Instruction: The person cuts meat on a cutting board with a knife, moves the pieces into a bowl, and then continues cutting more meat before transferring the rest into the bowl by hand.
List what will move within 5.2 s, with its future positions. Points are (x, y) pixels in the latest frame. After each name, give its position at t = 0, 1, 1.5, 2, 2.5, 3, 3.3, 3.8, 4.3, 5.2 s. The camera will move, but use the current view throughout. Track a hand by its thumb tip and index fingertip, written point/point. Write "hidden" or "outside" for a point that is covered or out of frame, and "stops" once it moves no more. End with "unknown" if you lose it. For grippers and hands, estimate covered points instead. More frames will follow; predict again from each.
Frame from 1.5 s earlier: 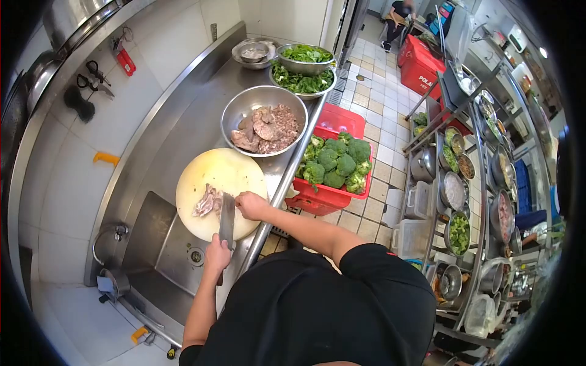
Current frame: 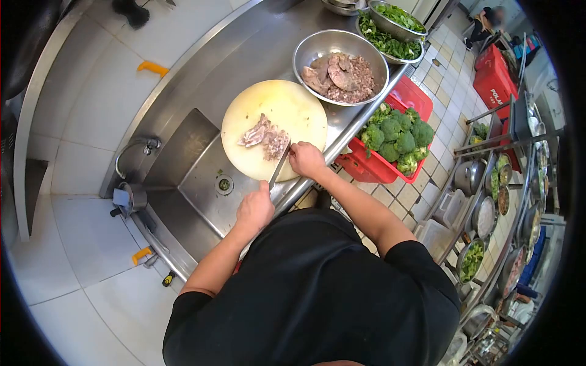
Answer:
steel cleaver with wooden handle: (279, 165) (274, 159) (248, 183) (281, 169) (271, 153) (346, 75) (291, 114) (235, 151) (259, 167) (272, 154)
batch of chopped meat bits: (277, 146) (271, 146) (275, 153) (278, 146) (273, 132) hidden hidden hidden hidden hidden
small brownish meat chunk: hidden hidden hidden hidden hidden (296, 131) (286, 135) (271, 141) (288, 144) (290, 161)
left hand: (268, 194)/(263, 191) (265, 183)/(261, 180) (249, 200)/(251, 197) (294, 181)/(292, 177) (291, 171)/(287, 172) (348, 97)/(344, 95) (297, 139)/(295, 139) (239, 170)/(244, 172) (255, 190)/(254, 190) (260, 175)/(255, 170)
right hand: (293, 156)/(296, 154) (291, 154)/(292, 150) (272, 163)/(276, 144) (271, 155)/(277, 133) (271, 138)/(277, 112) (361, 57)/(362, 58) (377, 48)/(377, 46) (280, 150)/(268, 144) (286, 145)/(286, 139) (287, 164)/(293, 158)

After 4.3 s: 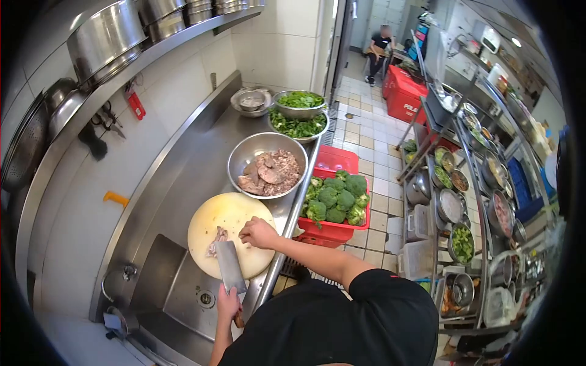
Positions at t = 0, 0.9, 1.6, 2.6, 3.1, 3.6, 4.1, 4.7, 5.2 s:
steel cleaver with wooden handle: (231, 268) (237, 254) (237, 254) (241, 255) (244, 251) (245, 255) (246, 260) (247, 242) (247, 253)
small brownish meat chunk: (245, 241) (253, 255) (249, 253) (255, 251) stops
left hand: (234, 287)/(233, 288) (234, 274)/(228, 272) (239, 274)/(231, 271) (242, 276)/(235, 273) (244, 273)/(238, 271) (245, 277)/(241, 276) (247, 281)/(238, 277) (249, 264)/(241, 261) (248, 274)/(241, 272)
right hand: (245, 244)/(244, 240) (253, 260)/(256, 253) (249, 258)/(250, 251) (262, 252)/(253, 251) stops

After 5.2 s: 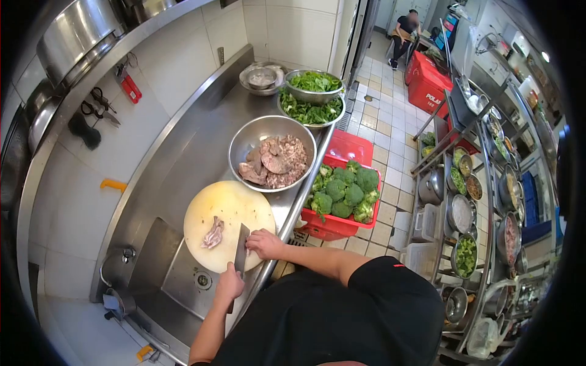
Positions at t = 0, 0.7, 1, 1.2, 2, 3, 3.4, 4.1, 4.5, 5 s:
steel cleaver with wooden handle: (241, 251) (240, 243) (216, 247) (219, 249) (235, 256) (242, 247) (244, 249) (233, 271) (252, 215) (237, 222)
small brownish meat chunk: (247, 250) (248, 250) (244, 250) (242, 250) (241, 251) (240, 249) (239, 249) (240, 251) (256, 204) hidden
left hand: (239, 273)/(232, 270) (238, 265)/(232, 261) (217, 269)/(212, 267) (220, 270)/(215, 268) (240, 282)/(234, 279) (245, 272)/(239, 270) (247, 276)/(241, 273) (240, 285)/(239, 283) (266, 239)/(262, 232) (246, 243)/(240, 239)
right hand: (252, 250)/(249, 247) (251, 249)/(249, 247) (250, 246)/(238, 240) (249, 251)/(240, 245) (243, 254)/(243, 250) (252, 250)/(251, 248) (255, 248)/(254, 246) (240, 254)/(236, 234) (253, 206)/(255, 193) (282, 162)/(282, 155)

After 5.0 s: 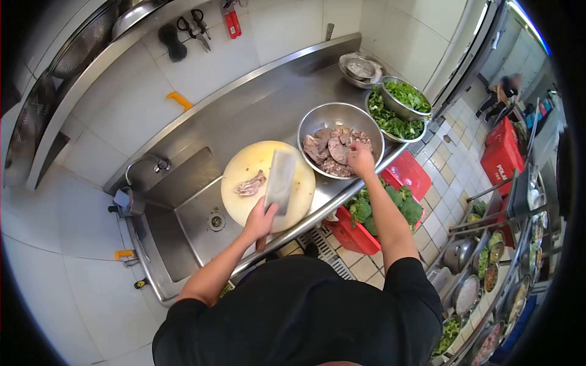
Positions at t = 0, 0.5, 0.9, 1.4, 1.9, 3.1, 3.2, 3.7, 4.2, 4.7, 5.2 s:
steel cleaver with wooden handle: (279, 184) (247, 232) (246, 227) (242, 232) (237, 212) (254, 208) (254, 207) (258, 207) (259, 213) (261, 207) (261, 214)
pale pink meat strips: (250, 185) (250, 185) (250, 185) (258, 190) (280, 213) (276, 211) (270, 217) (264, 219) stops
left hand: (277, 207)/(274, 201) (246, 250)/(244, 247) (241, 244)/(240, 243) (237, 249)/(238, 246) (226, 232)/(224, 226) (245, 227)/(241, 221) (244, 226)/(240, 219) (246, 227)/(243, 223) (247, 234)/(244, 228) (248, 228)/(244, 225) (249, 236)/(246, 230)
right hand: (347, 153)/(350, 147) (337, 137)/(345, 141) (280, 158)/(275, 148) (259, 197)/(262, 191) (286, 209)/(283, 202) (286, 212)/(287, 203) (275, 213)/(275, 207) (268, 213)/(269, 209) (269, 213)/(269, 209) stops

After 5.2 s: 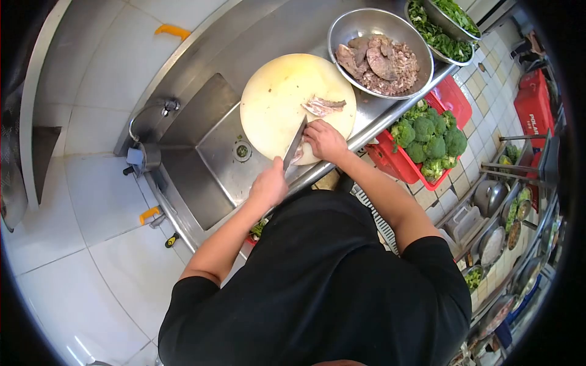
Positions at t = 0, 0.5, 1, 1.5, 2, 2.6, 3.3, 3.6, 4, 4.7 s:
steel cleaver with wooden handle: (294, 145) (293, 147) (296, 145) (285, 138) (299, 148) (290, 143) (298, 138) (302, 133) (304, 130) (298, 145)
pale pink meat strips: (299, 152) (300, 150) (303, 149) (312, 124) (321, 96) (310, 136) (307, 146) (307, 144) (307, 143) (302, 144)
left hand: (282, 174)/(277, 167) (281, 174)/(276, 168) (284, 175)/(279, 167) (277, 164)/(271, 162) (288, 169)/(283, 162) (281, 166)/(276, 162) (286, 165)/(281, 160) (291, 162)/(284, 155) (291, 157)/(286, 151) (287, 169)/(281, 162)
right hand: (307, 139)/(306, 134) (314, 136)/(309, 134) (317, 137)/(312, 136) (320, 117)/(319, 102) (326, 93)/(332, 93) (328, 146)/(317, 133) (313, 135)/(312, 131) stops

